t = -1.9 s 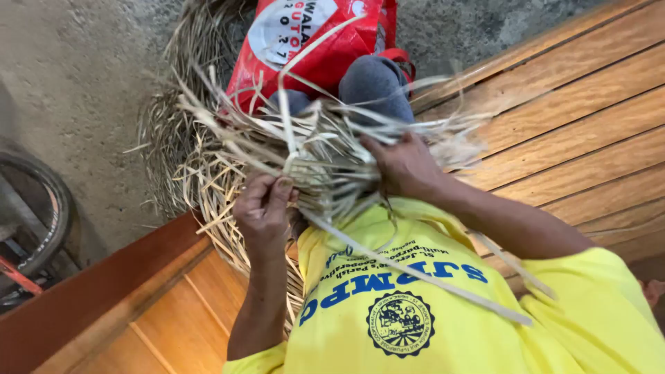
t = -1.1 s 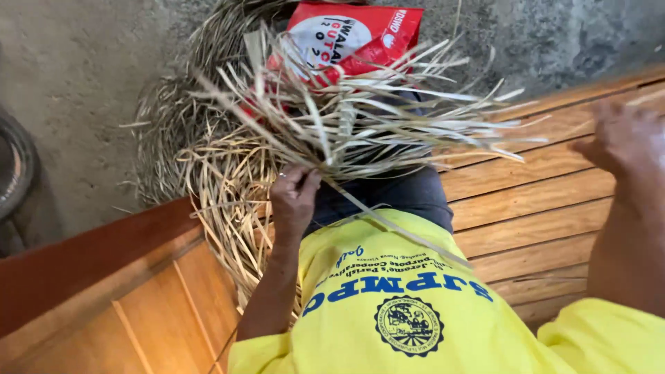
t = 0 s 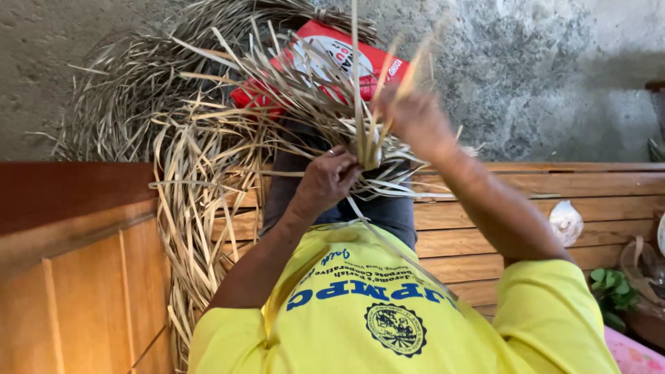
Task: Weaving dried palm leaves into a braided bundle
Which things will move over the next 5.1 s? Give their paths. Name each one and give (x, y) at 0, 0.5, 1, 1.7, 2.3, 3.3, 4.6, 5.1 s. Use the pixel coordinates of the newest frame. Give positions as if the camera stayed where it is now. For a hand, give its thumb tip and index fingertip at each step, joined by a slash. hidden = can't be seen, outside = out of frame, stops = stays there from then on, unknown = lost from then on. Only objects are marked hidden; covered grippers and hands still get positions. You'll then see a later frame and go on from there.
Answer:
braided bundle of dried palm leaves: (351, 130) (342, 121) (346, 117) (352, 113) (357, 113) (362, 118) (366, 117) (368, 116)
left hand: (363, 170)/(357, 168) (352, 154)/(351, 149) (355, 146)/(353, 144) (353, 137)/(356, 132) (371, 150)/(367, 141) (360, 151)/(358, 146) (354, 144)/(357, 140) (362, 147)/(360, 145)
right hand: (396, 109)/(395, 94) (363, 148)/(370, 135) (360, 145)/(374, 139) (368, 144)/(368, 140) (371, 143)/(370, 140) (362, 142)/(361, 137) (372, 137)/(370, 134) (369, 135)/(373, 134)

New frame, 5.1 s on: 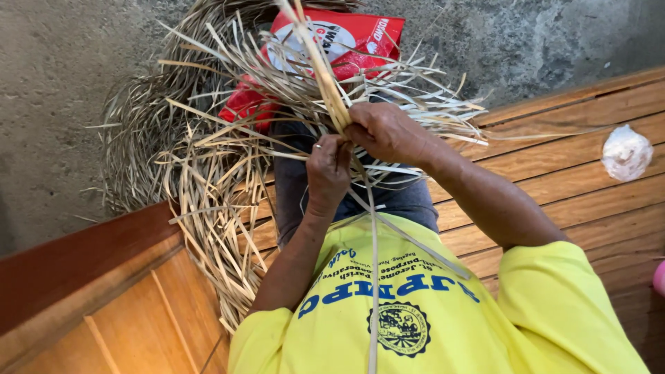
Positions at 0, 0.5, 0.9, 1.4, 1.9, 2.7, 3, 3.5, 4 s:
braided bundle of dried palm leaves: (348, 112) (354, 118) (346, 116) (349, 116) (354, 123) (354, 124) (353, 128) (357, 126) (348, 119)
left hand: (351, 144)/(349, 142) (344, 147)/(350, 152) (340, 148)/(348, 150) (340, 156)/(344, 152) (336, 158)/(337, 170) (349, 160)/(346, 164) (346, 167)/(337, 172) (345, 158)/(339, 177) (334, 170)/(330, 170)
right hand: (352, 132)/(356, 130) (361, 159)/(351, 156) (343, 137)/(350, 133) (348, 147)/(349, 144) (359, 172)/(360, 174) (360, 166)/(355, 148) (357, 170)/(352, 164) (313, 234)/(307, 235) (368, 155)/(358, 148)

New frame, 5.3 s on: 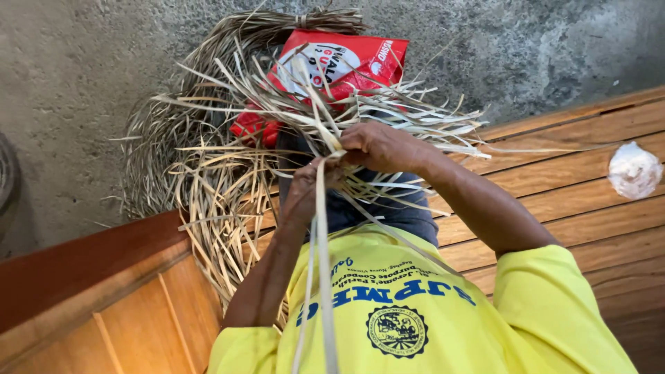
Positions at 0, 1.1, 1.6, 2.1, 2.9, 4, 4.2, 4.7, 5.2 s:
braided bundle of dried palm leaves: (345, 127) (347, 130) (348, 131) (352, 133) (358, 137) (357, 140) (358, 141) (360, 145) (373, 141)
left hand: (337, 177)/(327, 188) (332, 174)/(334, 167) (344, 177)/(344, 171) (340, 176)/(350, 175) (343, 180)/(336, 196) (356, 178)/(340, 194) (360, 185)/(345, 198) (352, 176)/(347, 188) (359, 181)/(350, 185)
right hand: (346, 160)/(343, 157) (348, 176)/(341, 175) (341, 165)/(345, 163) (349, 164)/(356, 162) (345, 164)/(355, 164) (362, 156)/(363, 158) (362, 154)/(365, 161) (386, 218)/(387, 222) (406, 204)/(375, 201)

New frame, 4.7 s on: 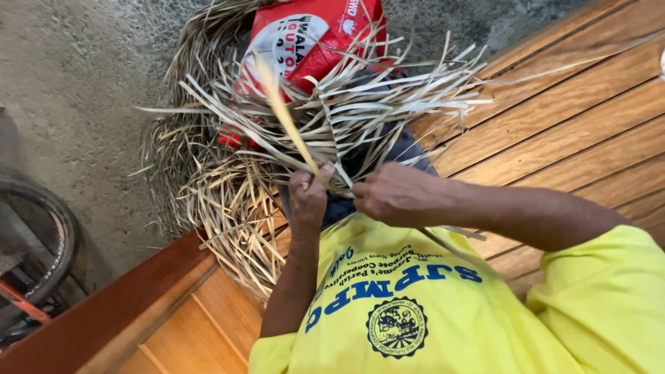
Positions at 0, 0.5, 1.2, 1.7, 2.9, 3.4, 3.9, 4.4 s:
braided bundle of dried palm leaves: (330, 130) (332, 130) (325, 130) (325, 132) (317, 139) (310, 147) (310, 130) (313, 127)
left hand: (333, 164)/(333, 176) (337, 169)/(331, 174) (327, 166)/(313, 159) (332, 173)/(303, 153) (314, 185)/(315, 187) (319, 183)/(320, 177) (317, 179)/(324, 174) (319, 179)/(318, 178)
right hand: (373, 201)/(375, 205) (360, 204)/(339, 199) (338, 166)/(332, 160) (297, 310)/(251, 306) (352, 178)/(335, 165) (297, 128)/(295, 126) (319, 173)/(316, 176) (326, 171)/(320, 170)

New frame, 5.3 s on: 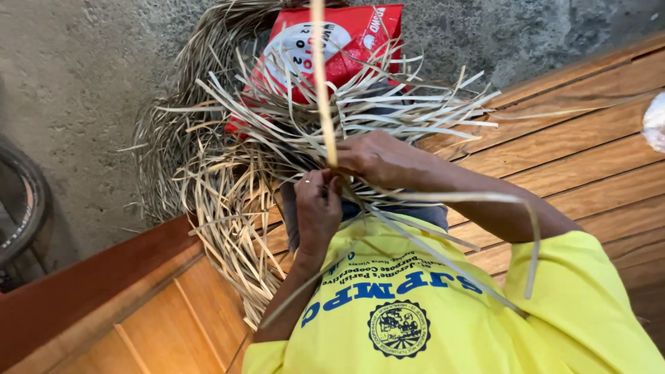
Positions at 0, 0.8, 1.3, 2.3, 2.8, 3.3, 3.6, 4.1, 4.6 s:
left hand: (340, 178)/(337, 176) (332, 179)/(336, 181) (337, 172)/(343, 176) (340, 169)/(344, 174) (327, 170)/(331, 175) (335, 171)/(339, 175) (341, 178)/(338, 171) (344, 181)/(327, 175) (331, 175)/(308, 158)
right hand: (336, 172)/(340, 173) (335, 165)/(337, 165) (350, 168)/(343, 169) (356, 195)/(361, 195) (365, 193)/(336, 174) (419, 219)/(400, 221) (510, 205)/(498, 212) (342, 180)/(335, 173) (299, 307)/(282, 305)

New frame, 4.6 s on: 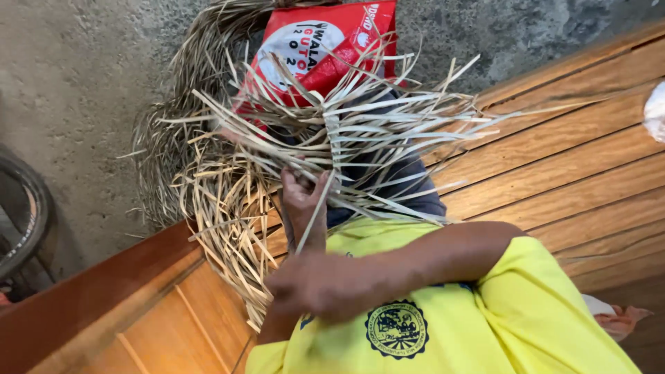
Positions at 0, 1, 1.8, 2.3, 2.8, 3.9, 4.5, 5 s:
left hand: (328, 175)/(304, 158) (319, 183)/(319, 188) (321, 175)/(325, 173) (321, 179)/(326, 170) (330, 182)/(324, 178) stops
right hand: (296, 312)/(279, 310) (343, 193)/(347, 166) (349, 165)/(349, 143) (335, 164)/(322, 166) (325, 168)/(314, 166) (305, 165)/(323, 164) (326, 168)/(325, 164) (341, 177)/(324, 166)

